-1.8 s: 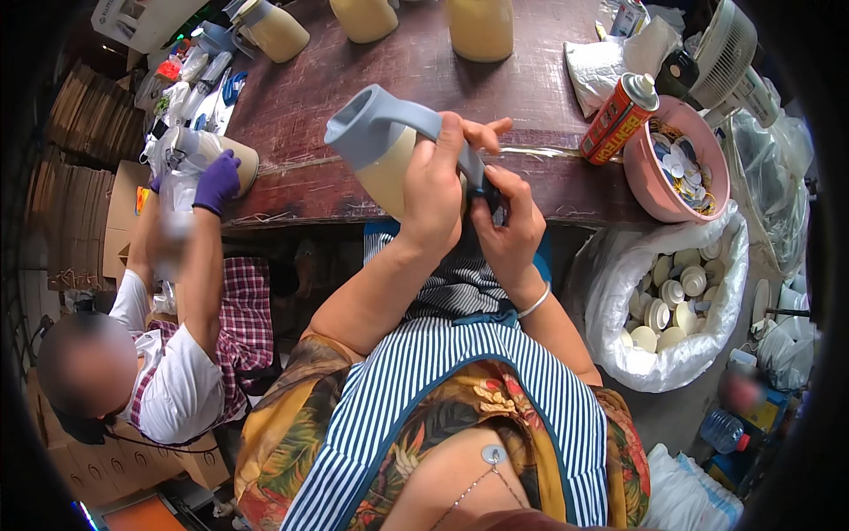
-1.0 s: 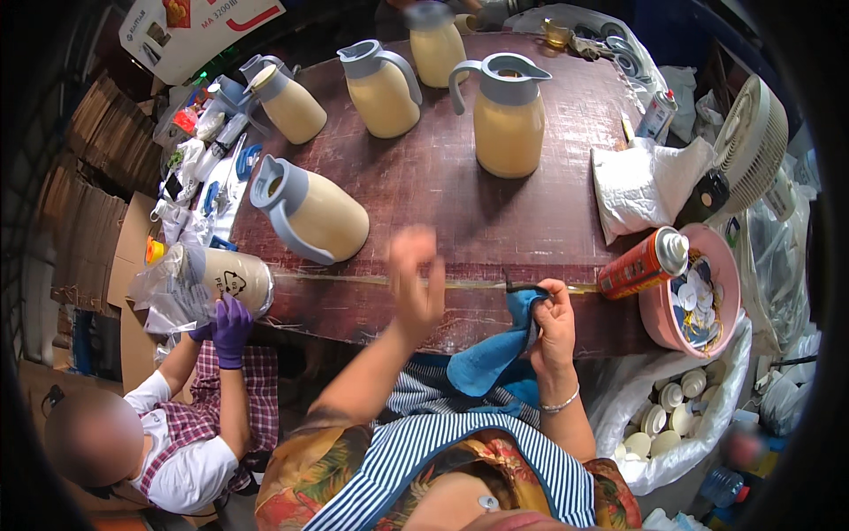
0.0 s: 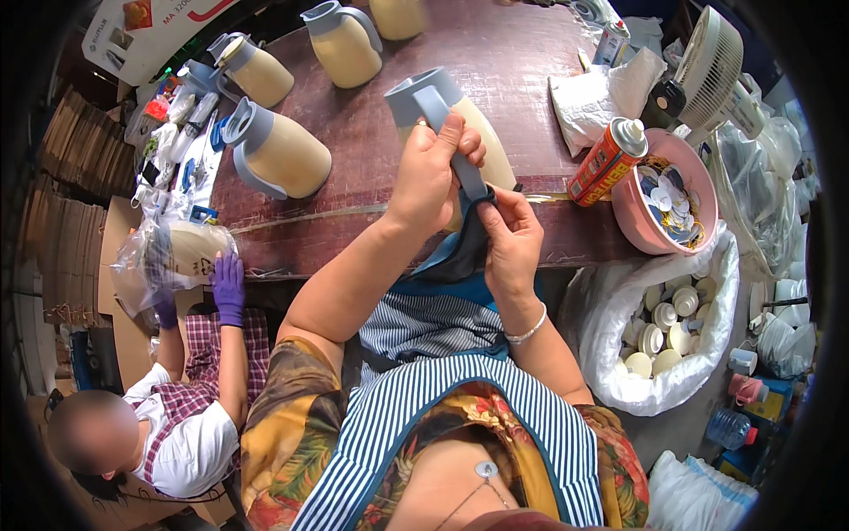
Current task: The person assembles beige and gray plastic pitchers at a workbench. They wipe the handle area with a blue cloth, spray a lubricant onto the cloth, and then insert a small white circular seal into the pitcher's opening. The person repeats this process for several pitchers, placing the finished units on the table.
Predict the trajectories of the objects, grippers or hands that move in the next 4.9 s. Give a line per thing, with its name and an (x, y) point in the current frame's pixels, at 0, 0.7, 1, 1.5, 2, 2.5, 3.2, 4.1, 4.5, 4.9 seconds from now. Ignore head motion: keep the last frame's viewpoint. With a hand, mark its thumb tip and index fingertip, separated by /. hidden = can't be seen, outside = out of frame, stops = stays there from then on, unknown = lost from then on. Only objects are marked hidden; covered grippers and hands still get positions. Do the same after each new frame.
beige pitcher with gray handle: (454, 143) (435, 157) (424, 155) (330, 124) stops
beige pitcher with gray handle: (345, 44) (345, 44) (345, 44) (345, 44) (330, 45) (484, 103) (486, 143) (435, 151) stops
beige pitcher with gray handle: (398, 15) (398, 15) (398, 15) (398, 15) (398, 15) (398, 15) (398, 15) outside (419, 4) (439, 66)
blue and dark gray cloth: (462, 244) (464, 243) (467, 239) (474, 247) (484, 231) (497, 204) (508, 232) (506, 220) (516, 209) (516, 214)
left hand: (456, 112)/(463, 128) (437, 114)/(446, 139) (442, 126)/(451, 146) (335, 170)/(286, 149) (370, 23)/(359, 32) (466, 69)/(477, 83) (488, 129)/(503, 153) outside (387, 4)/outside (382, 33)/(411, 28)
right hand: (483, 205)/(486, 188) (493, 204)/(488, 194) (488, 196)/(483, 192) (520, 194)/(516, 197) (521, 193)/(517, 196) (521, 164)/(518, 153) (531, 187)/(519, 189) (512, 194)/(510, 192) (522, 188)/(518, 188) (526, 170)/(523, 166)

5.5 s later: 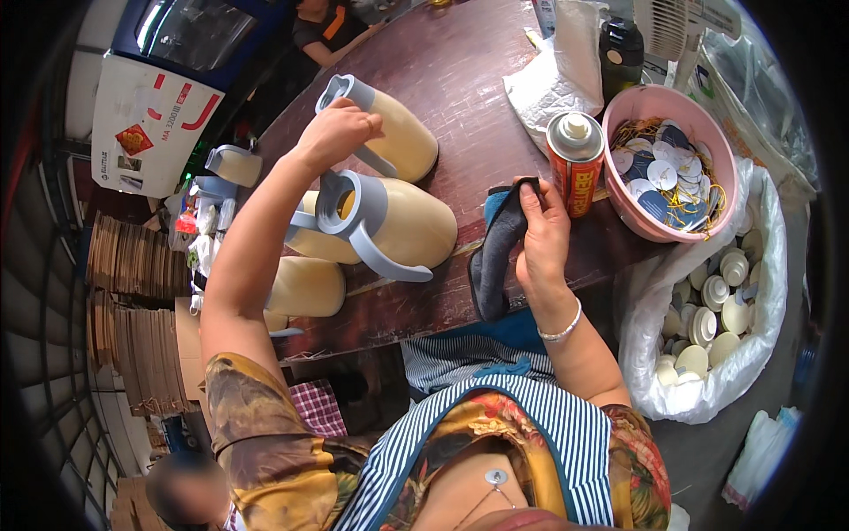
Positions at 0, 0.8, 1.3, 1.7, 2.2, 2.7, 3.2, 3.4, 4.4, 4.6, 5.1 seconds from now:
beige pitcher with gray handle: (304, 287) (304, 287) (304, 287) (290, 294) (358, 321) (343, 326) (343, 326) (343, 326) (352, 311) (371, 323) (361, 344)
beige pitcher with gray handle: (385, 131) (408, 151) (393, 139) stops
blue and dark gray cloth: (496, 250) (487, 243) (530, 161) (502, 183) stops
round tag with gold string: hidden hidden hidden hidden (671, 161) (636, 216) (449, 353) (399, 325) (360, 371) (355, 377) (352, 390)
left hand: (375, 132)/(371, 129) (425, 119)/(414, 118) (440, 367)/(440, 368) (300, 319)/(303, 318) (407, 372)/(412, 369) (389, 421)/(382, 403) (398, 372)/(401, 378) (351, 355)/(347, 356) (343, 357)/(318, 354) (332, 355)/(310, 349) (332, 387)/(308, 380)
right hand: (522, 184)/(518, 182) (483, 152)/(479, 144) (524, 182)/(508, 167) (483, 309)/(466, 298) (671, 167)/(677, 158) (635, 216)/(635, 206) (457, 347)/(459, 345) (406, 328)/(404, 320) (340, 393)/(335, 354) (624, 316)/(640, 306) (706, 332)/(711, 283)

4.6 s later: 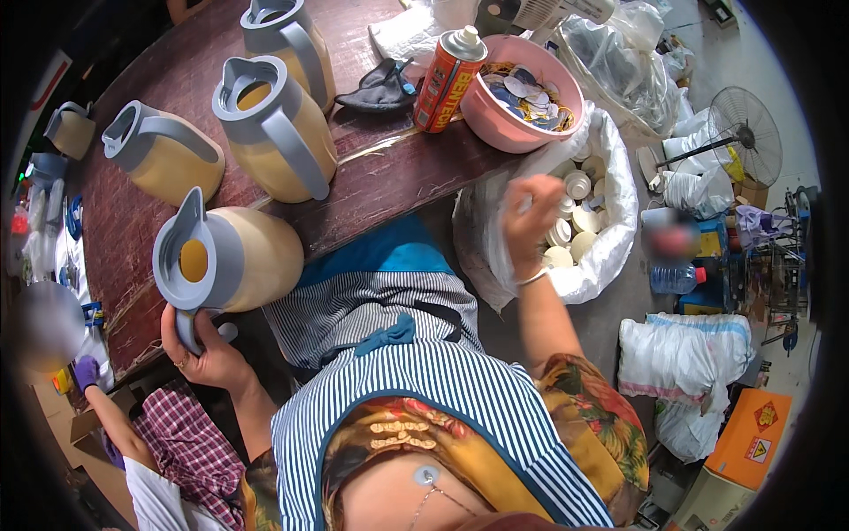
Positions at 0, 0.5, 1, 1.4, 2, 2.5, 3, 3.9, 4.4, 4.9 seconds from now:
beige pitcher with gray handle: (231, 259) (230, 278) (260, 294) (261, 284) (251, 283) (263, 298) (245, 294) (127, 279) stops
beige pitcher with gray handle: (276, 130) (276, 130) (276, 130) (276, 130) (276, 130) (276, 130) (276, 130) (291, 126) (283, 170) (283, 170)
round tag with gold string: (227, 331) (235, 338) (245, 348) (236, 343) hidden hidden hidden hidden hidden (96, 326)
round tag with gold string: hidden hidden hidden hidden hidden hidden hidden hidden (394, 190) (340, 226)
cream lid with gray lever: hidden (575, 199) (365, 223) (351, 229) (322, 211) (313, 257) (296, 266) (65, 293) stops
left hand: (195, 307)/(167, 303) (207, 343)/(176, 342) (281, 353)/(242, 349) (267, 355)/(227, 353) (270, 354)/(240, 346) (245, 375)/(211, 353) (225, 369)/(191, 370) (356, 178)/(340, 156) (287, 237)/(282, 221) (242, 248)/(254, 243)
right hand: (505, 202)/(516, 195) (592, 190)/(582, 163) (300, 244)/(286, 219) (274, 230)/(255, 205) (258, 341)/(225, 235) (285, 373)/(223, 308) (280, 368)/(215, 302) (561, 70)/(570, 71) (388, 185)/(380, 173) (351, 202)/(345, 193)

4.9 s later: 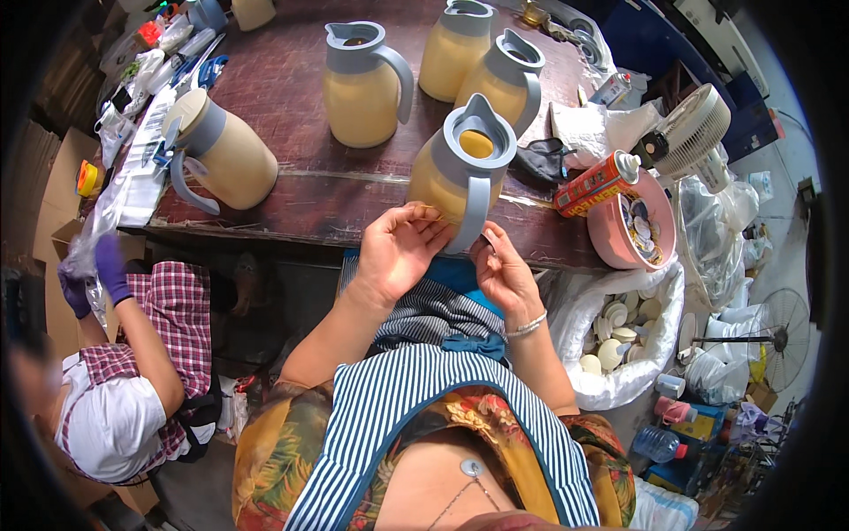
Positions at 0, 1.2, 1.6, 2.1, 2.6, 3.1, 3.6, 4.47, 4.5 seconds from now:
beige pitcher with gray handle: (459, 170) (435, 179) (427, 182) (415, 209) (410, 231) (395, 226) (393, 219) (373, 228) (368, 217)
round tag with gold string: (486, 239) hidden (370, 193) (359, 181) (406, 232) (421, 232) (463, 219) (372, 209) (358, 193)
cream lid with gray lever: (186, 117) (186, 117) (186, 117) (186, 117) (494, 222) (515, 223) (525, 203) (441, 189) (432, 175)
left hand: (404, 204)/(419, 208) (423, 198)/(397, 176) (387, 210)/(360, 201) (387, 222)/(357, 205) (444, 288)/(417, 267) (447, 293)/(426, 265) (472, 277)/(467, 254) (414, 249)/(381, 219) (389, 234)/(355, 210)
right hand: (497, 228)/(493, 218) (477, 226)/(509, 198) (596, 332)/(599, 321) (611, 308)/(624, 305) (529, 214)/(535, 179) (463, 271)/(482, 179) (492, 187)/(494, 147) (395, 198)/(383, 143) (384, 198)/(375, 126)

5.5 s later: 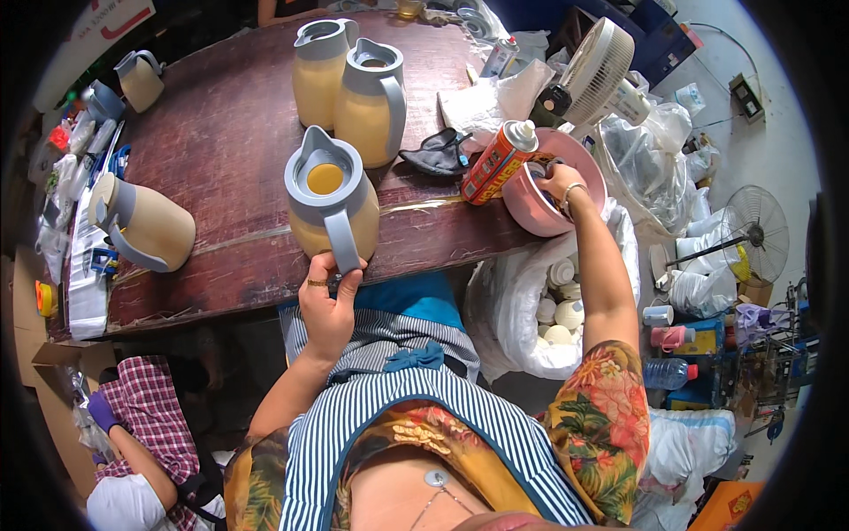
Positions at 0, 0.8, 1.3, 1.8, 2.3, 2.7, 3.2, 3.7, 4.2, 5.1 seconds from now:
beige pitcher with gray handle: (332, 199) (326, 214) (326, 214) (326, 214) (326, 214) (317, 230) (318, 245) (344, 287) (314, 284) (319, 312)
round tag with gold string: hidden (574, 167) (384, 301) (357, 204) (328, 224) (297, 260) (268, 299) (346, 286) (359, 277) hidden
cream lid with gray lever: hidden hidden hidden hidden hidden hidden (574, 309) (426, 282) (414, 242) (369, 293)
left hand: (354, 269)/(348, 261) (336, 307)/(316, 287) (305, 306)/(310, 314) (260, 231)/(264, 229) (281, 247)/(298, 242) (285, 259)/(263, 240) (260, 266)/(242, 251) (363, 326)/(347, 310) (378, 324)/(361, 303) (319, 323)/(294, 301)
right hand: (540, 179)/(550, 175) (577, 168)/(575, 163) (386, 284)/(385, 282) (346, 212)/(330, 192) (306, 271)/(313, 208) (337, 297)/(354, 252) (547, 334)/(559, 319) (453, 283)/(449, 237) (393, 265)/(405, 190) (346, 325)/(311, 289)

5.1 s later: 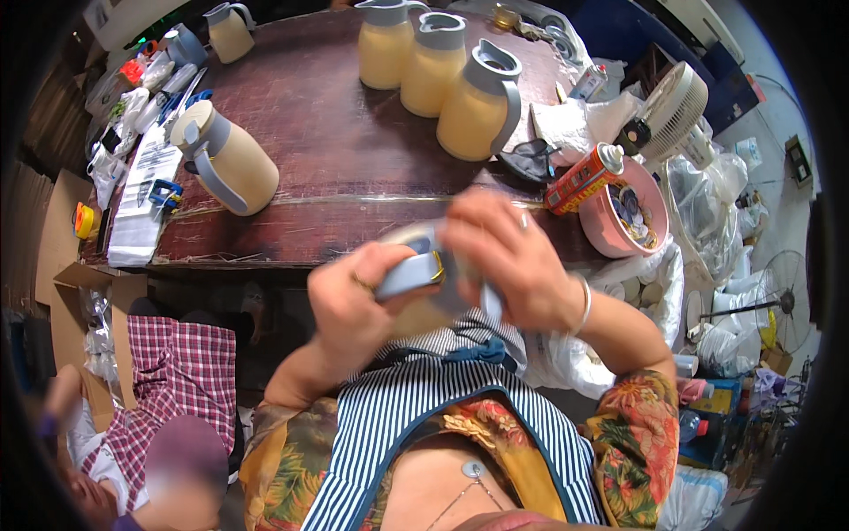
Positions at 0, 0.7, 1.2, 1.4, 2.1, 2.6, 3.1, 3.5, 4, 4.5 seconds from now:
beige pitcher with gray handle: (418, 276) (283, 159) stops
beige pitcher with gray handle: (479, 102) (479, 102) (479, 102) (479, 102) (479, 102) (479, 102) (479, 102) (479, 102) (474, 192) (433, 182)
round tag with gold string: hidden hidden (630, 200) (659, 203) (493, 284) hidden hidden hidden hidden hidden
cream lid with gray lever: (475, 265) (254, 112) stops
left hand: (425, 283)/(412, 255) (394, 219)/(357, 186) (477, 233)/(469, 210) (522, 277)/(531, 251) (419, 257)/(428, 259) (514, 201)/(508, 175) (518, 184)/(525, 176) (483, 156)/(465, 161) (465, 189)/(435, 182) (423, 183)/(396, 172)
right hand: (459, 287)/(445, 243) (571, 186)/(572, 176) (641, 198)/(641, 198) (661, 208)/(663, 207) (492, 287)/(489, 284) (548, 195)/(562, 172) (516, 171)/(513, 143) (499, 171)/(506, 145) (486, 177)/(503, 144) (484, 172)/(501, 139)

